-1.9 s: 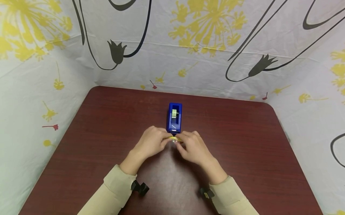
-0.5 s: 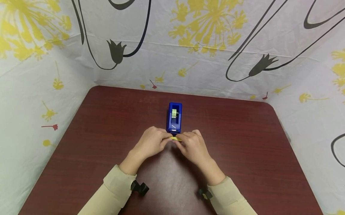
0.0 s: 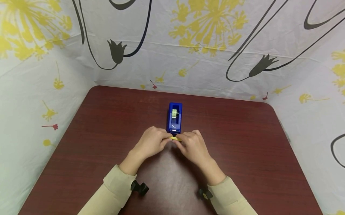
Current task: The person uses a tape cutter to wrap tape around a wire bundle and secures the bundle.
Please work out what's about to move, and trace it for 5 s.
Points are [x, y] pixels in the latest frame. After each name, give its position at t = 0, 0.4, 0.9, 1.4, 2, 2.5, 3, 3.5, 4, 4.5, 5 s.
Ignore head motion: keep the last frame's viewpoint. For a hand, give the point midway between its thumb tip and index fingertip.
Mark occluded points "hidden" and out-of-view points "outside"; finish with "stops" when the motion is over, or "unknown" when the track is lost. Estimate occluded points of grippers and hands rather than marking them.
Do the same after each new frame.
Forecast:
yellow wire bundle: [174, 139] [174, 139] [174, 139] [174, 139] [174, 139] [174, 138] [174, 139] [175, 142] [175, 141] [179, 135] [188, 133]
left hand: [175, 139] [175, 139] [176, 140] [176, 140] [176, 140] [176, 139] [176, 139] [175, 141] [174, 138] [174, 129] [172, 131]
right hand: [178, 141] [178, 141] [178, 141] [177, 141] [177, 141] [178, 141] [179, 141] [181, 146] [181, 145] [184, 143] [190, 137]

